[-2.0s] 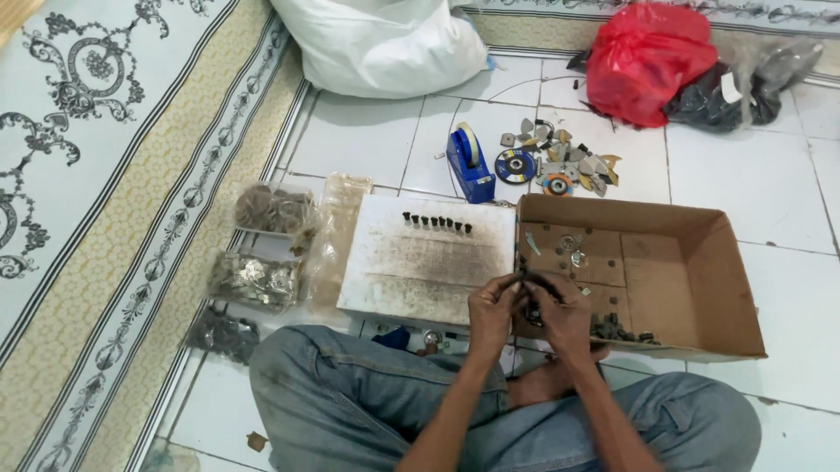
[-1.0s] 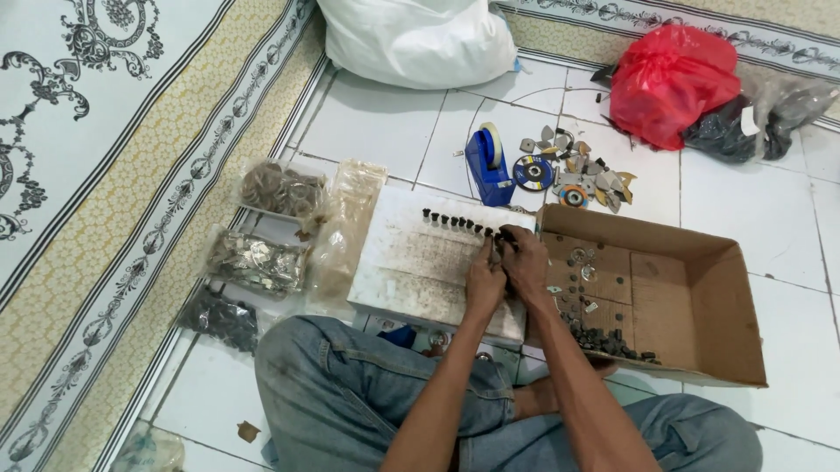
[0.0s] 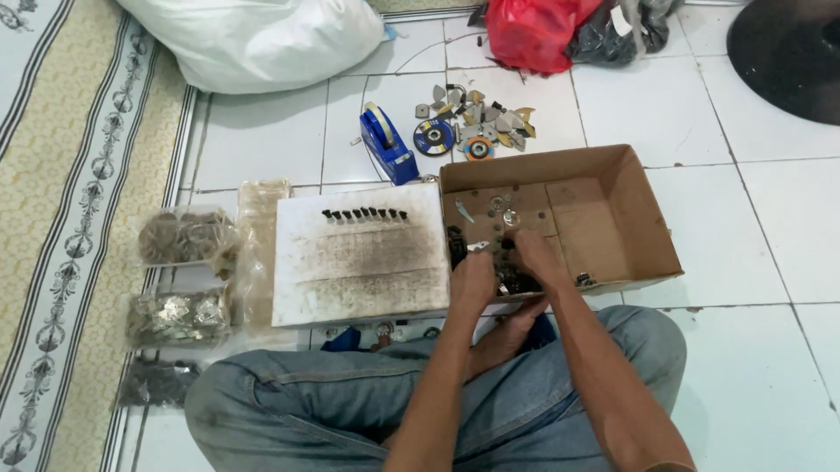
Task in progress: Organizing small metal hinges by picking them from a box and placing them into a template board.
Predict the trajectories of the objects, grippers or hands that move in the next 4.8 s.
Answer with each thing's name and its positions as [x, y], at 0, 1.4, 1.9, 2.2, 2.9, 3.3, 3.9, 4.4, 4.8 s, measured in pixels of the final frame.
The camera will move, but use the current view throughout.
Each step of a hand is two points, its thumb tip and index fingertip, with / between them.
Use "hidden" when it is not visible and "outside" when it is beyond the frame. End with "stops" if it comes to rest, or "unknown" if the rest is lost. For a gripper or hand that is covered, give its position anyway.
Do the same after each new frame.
left hand: [487, 274]/[486, 275] [483, 257]/[481, 240] [495, 255]/[497, 235] [504, 245]/[502, 231] [506, 244]/[503, 234] [505, 247]/[498, 236] [507, 248]/[501, 238] [508, 259]/[506, 249] [501, 254]/[494, 242]
right hand: [510, 246]/[514, 239] [498, 266]/[498, 251] [508, 250]/[506, 241] [511, 255]/[509, 236] [512, 246]/[511, 238] [520, 236]/[522, 230] [516, 241]/[516, 232] [520, 255]/[517, 247] [505, 241]/[508, 235]

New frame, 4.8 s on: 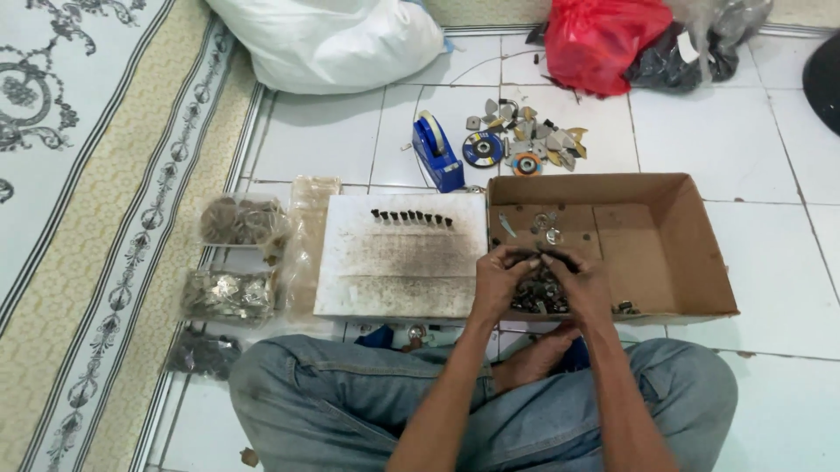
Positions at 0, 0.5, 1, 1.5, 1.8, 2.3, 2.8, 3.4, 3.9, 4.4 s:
small black metal hinge: [539, 254] [475, 251] [452, 227] stops
left hand: [537, 263]/[531, 251] [461, 264]/[462, 244] [447, 256]/[440, 233] [447, 254]/[438, 228] [455, 246]/[449, 233] [518, 279]/[521, 258] [519, 279]/[529, 248] [525, 286]/[530, 256] [525, 277]/[529, 260] [524, 285]/[526, 259]
right hand: [543, 250]/[546, 245] [482, 250]/[479, 242] [454, 227]/[448, 221] [458, 232]/[453, 214] [523, 236]/[518, 222] [541, 276]/[538, 264] [540, 263]/[538, 258] [553, 278]/[550, 265] [554, 273]/[553, 262] [555, 279]/[552, 271]

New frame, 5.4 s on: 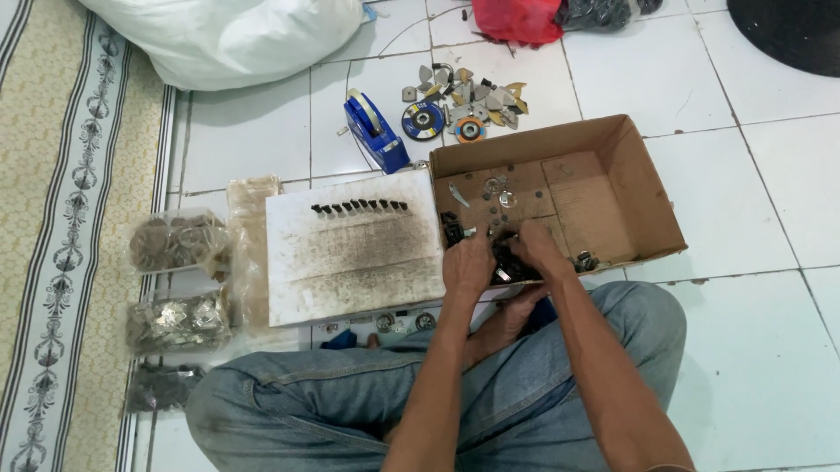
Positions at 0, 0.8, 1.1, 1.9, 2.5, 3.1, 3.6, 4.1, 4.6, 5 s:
small black metal hinge: hidden [501, 211] [494, 212] [476, 217] [469, 233] [419, 213] [415, 213] [408, 206] stops
left hand: [479, 248]/[480, 227] [478, 221]/[473, 210] [460, 220]/[458, 215] [470, 226]/[467, 220] [468, 239]/[465, 232] [427, 239]/[413, 219] [424, 241]/[409, 213] [451, 229]/[450, 214] [474, 252]/[478, 245] [471, 251]/[475, 242]
right hand: [495, 241]/[512, 246] [500, 216]/[502, 206] [496, 214]/[499, 205] [485, 219]/[486, 213] [475, 236]/[475, 223] [430, 210]/[425, 201] [428, 214]/[420, 200] [495, 220]/[497, 213] [509, 232]/[517, 241] [495, 237]/[490, 219]

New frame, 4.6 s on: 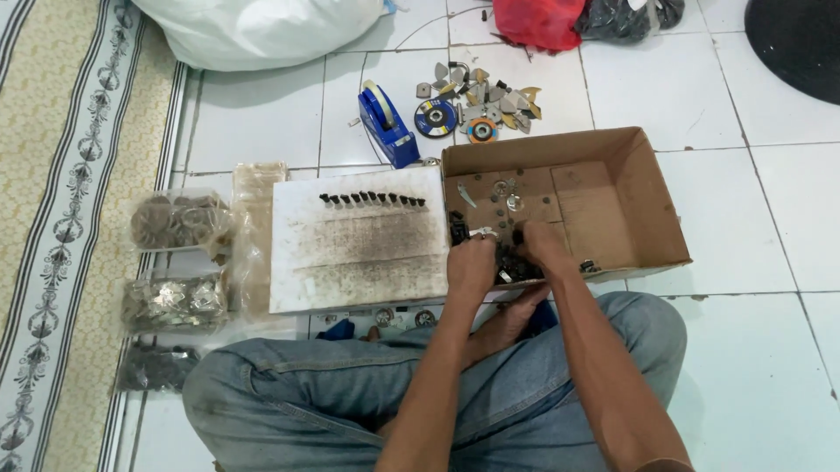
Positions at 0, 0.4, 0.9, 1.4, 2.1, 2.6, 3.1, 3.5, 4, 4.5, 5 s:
left hand: [483, 253]/[487, 247] [480, 252]/[485, 243] [483, 258]/[484, 246] [484, 257]/[485, 243] [483, 255]/[485, 244] [483, 257]/[484, 244] [493, 257]/[492, 257] [490, 252]/[492, 259] [490, 251]/[490, 261] [486, 258]/[487, 267] [488, 266]/[497, 249]
right hand: [517, 235]/[525, 245] [502, 239]/[498, 221] [510, 244]/[503, 238] [511, 244]/[511, 244] [503, 267]/[502, 248] [514, 252]/[510, 244] [510, 247]/[508, 239] [510, 247]/[508, 237] [510, 248]/[508, 241] [517, 243]/[515, 235] [533, 250]/[545, 250]

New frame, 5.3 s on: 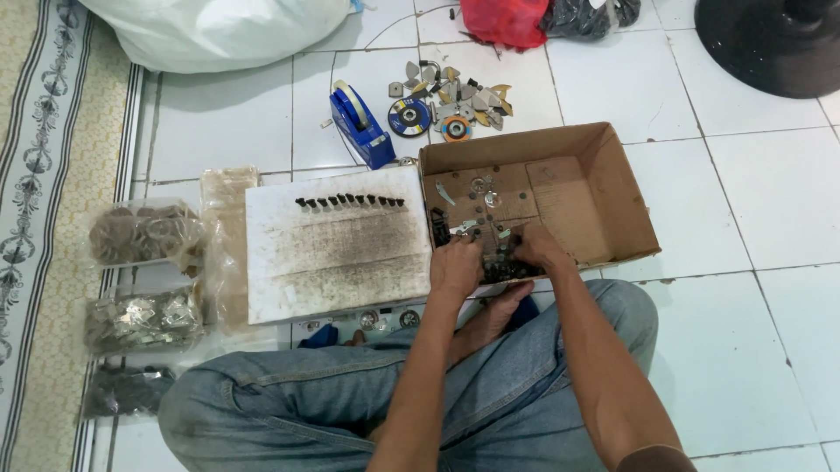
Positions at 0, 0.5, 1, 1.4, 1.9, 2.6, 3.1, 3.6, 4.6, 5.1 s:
wider black metal hinge: hidden hidden hidden hidden hidden [473, 222] [497, 218] [482, 220] [449, 261] [443, 319]
left hand: [470, 256]/[478, 251] [475, 258]/[479, 253] [480, 264]/[475, 264] [492, 262]/[480, 271] [496, 267]/[480, 277] [474, 226]/[466, 218] [474, 227]/[467, 213] [442, 237]/[439, 229] [438, 270]/[438, 260] [426, 334]/[428, 325]
right hand: [513, 254]/[506, 230] [516, 241]/[514, 229] [495, 255]/[487, 245] [476, 231]/[468, 219] [444, 210]/[453, 215] [477, 226]/[477, 213] [509, 220]/[510, 209] [489, 225]/[488, 215] [466, 272]/[463, 258] [454, 326]/[442, 326]

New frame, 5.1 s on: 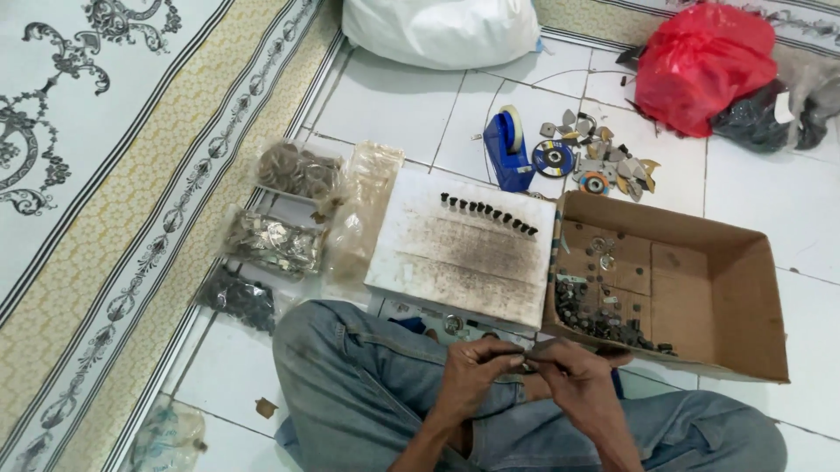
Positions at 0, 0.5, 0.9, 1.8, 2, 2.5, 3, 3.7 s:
wider black metal hinge: [526, 355] [479, 319] [450, 278] [417, 199] stops
left hand: [517, 360]/[520, 353] [466, 329]/[470, 316] [438, 287]/[438, 270] [413, 206]/[411, 198] [412, 208]/[409, 200] [416, 208]/[404, 192] [536, 253]/[534, 238] [577, 293]/[577, 292]
right hand: [541, 365]/[530, 361] [483, 330]/[482, 316] [455, 284]/[449, 270] [420, 196]/[411, 190] [420, 197]/[408, 187] [429, 207]/[424, 185] [597, 258]/[590, 245] [590, 295]/[583, 283]

